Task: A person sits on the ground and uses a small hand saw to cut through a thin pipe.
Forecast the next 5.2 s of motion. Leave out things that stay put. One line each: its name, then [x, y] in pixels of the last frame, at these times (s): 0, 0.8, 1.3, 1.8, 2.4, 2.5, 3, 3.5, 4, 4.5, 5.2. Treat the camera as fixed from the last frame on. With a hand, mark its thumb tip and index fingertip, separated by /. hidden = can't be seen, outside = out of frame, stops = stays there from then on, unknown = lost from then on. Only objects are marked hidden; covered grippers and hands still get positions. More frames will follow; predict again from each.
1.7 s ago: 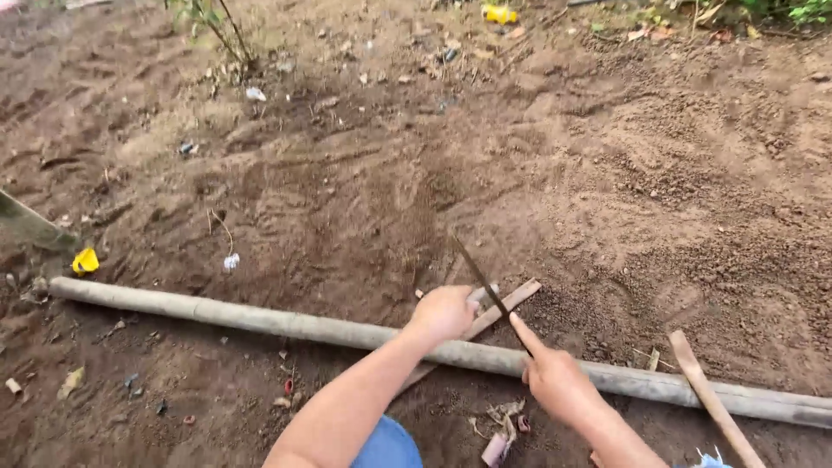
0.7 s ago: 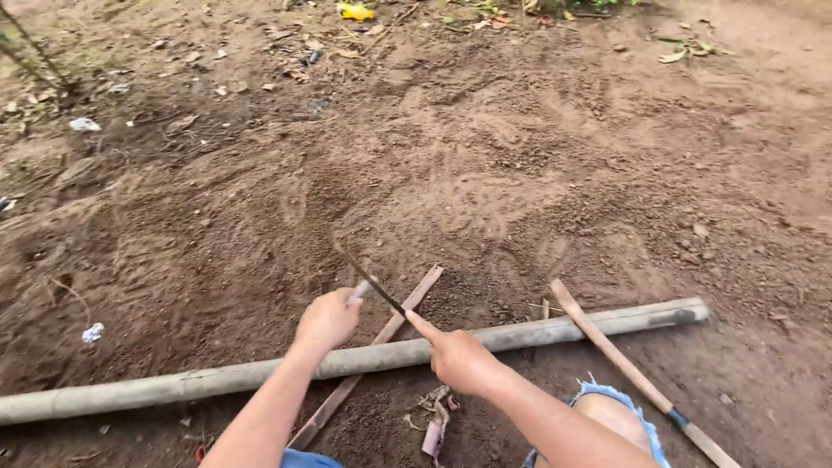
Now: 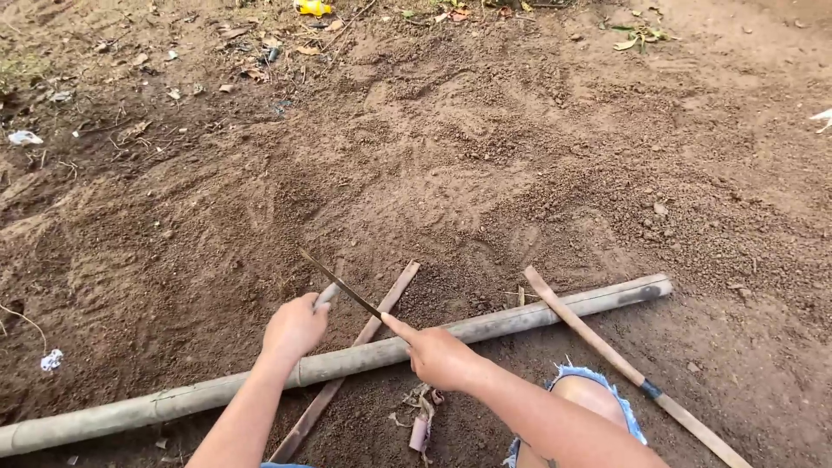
short thin gray pipe: [320, 300] [335, 311] [330, 310] [337, 302] [348, 308] [336, 307] [353, 313] [333, 307] [318, 308] [329, 310] [321, 303]
left hand: [324, 307]/[322, 307] [337, 321]/[332, 311] [329, 322]/[326, 314] [337, 316]/[335, 306] [344, 317]/[340, 321] [335, 312]/[334, 319] [353, 319]/[341, 326] [330, 320]/[329, 313] [323, 321]/[319, 311] [333, 323]/[329, 312] [326, 319]/[323, 307]

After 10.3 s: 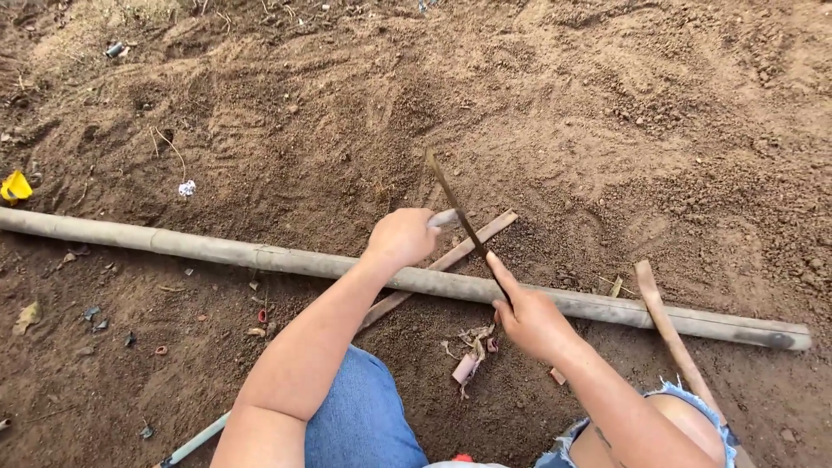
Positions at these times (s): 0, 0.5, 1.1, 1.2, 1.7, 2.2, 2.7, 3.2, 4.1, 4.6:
short thin gray pipe: [437, 220] [443, 228] [442, 233] [452, 242] [443, 237] [442, 236] [448, 238] [441, 231] [454, 244] [442, 230]
left hand: [431, 234]/[429, 228] [439, 240]/[437, 236] [445, 247]/[443, 239] [454, 253]/[451, 244] [446, 249]/[445, 240] [444, 249]/[442, 241] [448, 249]/[445, 245] [442, 245]/[440, 238] [457, 255]/[454, 248] [442, 241]/[441, 233]

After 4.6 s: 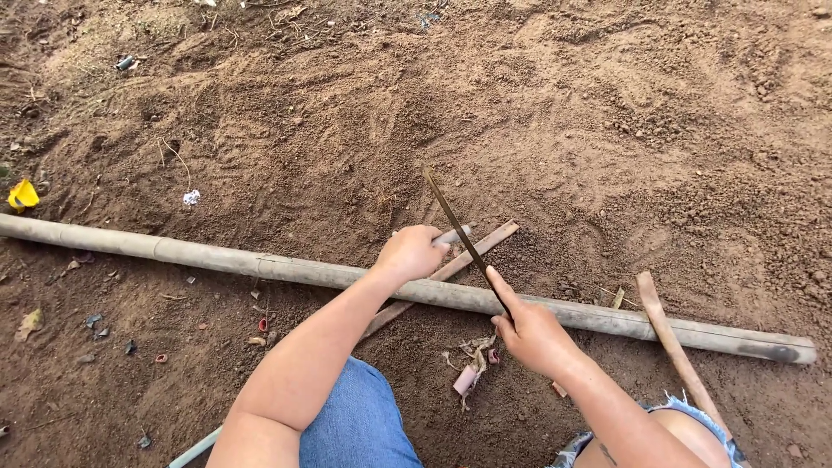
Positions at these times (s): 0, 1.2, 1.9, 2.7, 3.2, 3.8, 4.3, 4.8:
short thin gray pipe: [443, 239] [457, 254] [455, 252] [448, 243] [456, 254] [442, 242] [461, 253] [458, 249]
left hand: [444, 250]/[442, 243] [464, 265]/[459, 257] [455, 263]/[453, 255] [452, 259]/[451, 251] [456, 265]/[453, 256] [449, 259]/[448, 251] [464, 265]/[462, 259] [464, 262]/[463, 254]

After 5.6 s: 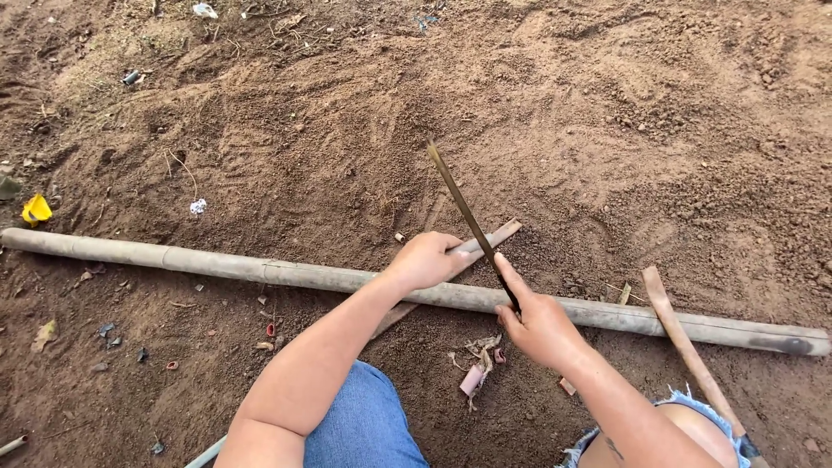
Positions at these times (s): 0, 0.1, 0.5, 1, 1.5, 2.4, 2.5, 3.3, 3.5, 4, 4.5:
short thin gray pipe: [462, 248] [451, 238] [446, 233] [448, 233] [461, 248] [460, 246] [462, 247] [462, 246] [459, 241] [439, 234] [415, 210]
left hand: [466, 259]/[465, 253] [459, 252]/[458, 248] [453, 245]/[453, 241] [456, 246]/[456, 243] [466, 255]/[464, 252] [472, 260]/[468, 256] [471, 261]/[468, 256] [466, 259]/[464, 254] [468, 256]/[466, 250] [444, 244]/[441, 236] [422, 208]/[426, 206]
right hand: [505, 314]/[500, 255] [501, 317]/[495, 256] [500, 316]/[494, 256] [501, 318]/[495, 260] [503, 319]/[497, 259] [503, 320]/[499, 260] [503, 320]/[499, 260] [503, 319]/[499, 259] [503, 318]/[500, 259] [502, 317]/[501, 258] [506, 298]/[510, 239]

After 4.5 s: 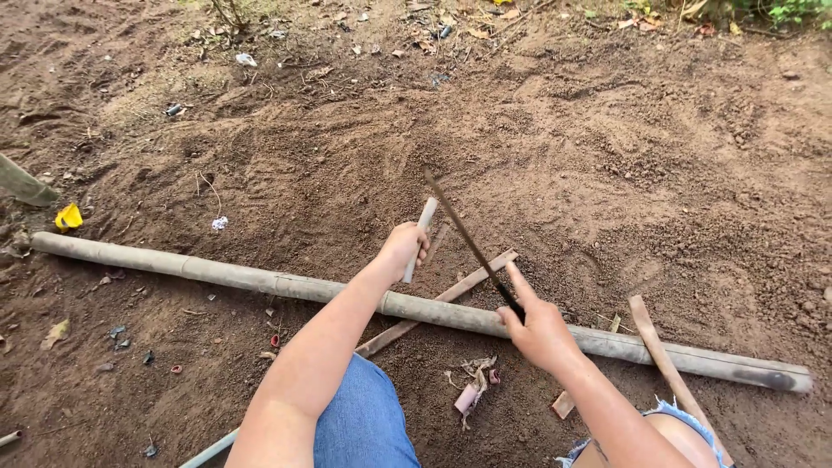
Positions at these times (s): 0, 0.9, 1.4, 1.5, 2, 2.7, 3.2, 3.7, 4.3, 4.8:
small hand saw: [482, 260] [497, 236] [486, 248] [486, 248] [476, 260] [471, 256] [469, 257] [475, 250] stops
short thin gray pipe: [420, 238] [432, 219] [433, 223] [433, 222] [440, 216] [450, 237] [447, 234] [467, 250] [470, 253] [464, 244]
left hand: [427, 236]/[430, 234] [427, 210]/[440, 212] [424, 218]/[444, 226] [425, 219]/[444, 228] [437, 221]/[444, 231] [444, 235]/[444, 246] [445, 238]/[443, 254] [461, 248]/[457, 269] [465, 252]/[462, 268] [464, 245]/[464, 265]
right hand: [503, 314]/[507, 261] [521, 305]/[517, 272] [513, 313]/[506, 279] [513, 313]/[506, 280] [504, 320]/[498, 276] [503, 315]/[491, 276] [497, 317]/[492, 275] [497, 318]/[497, 270] stops

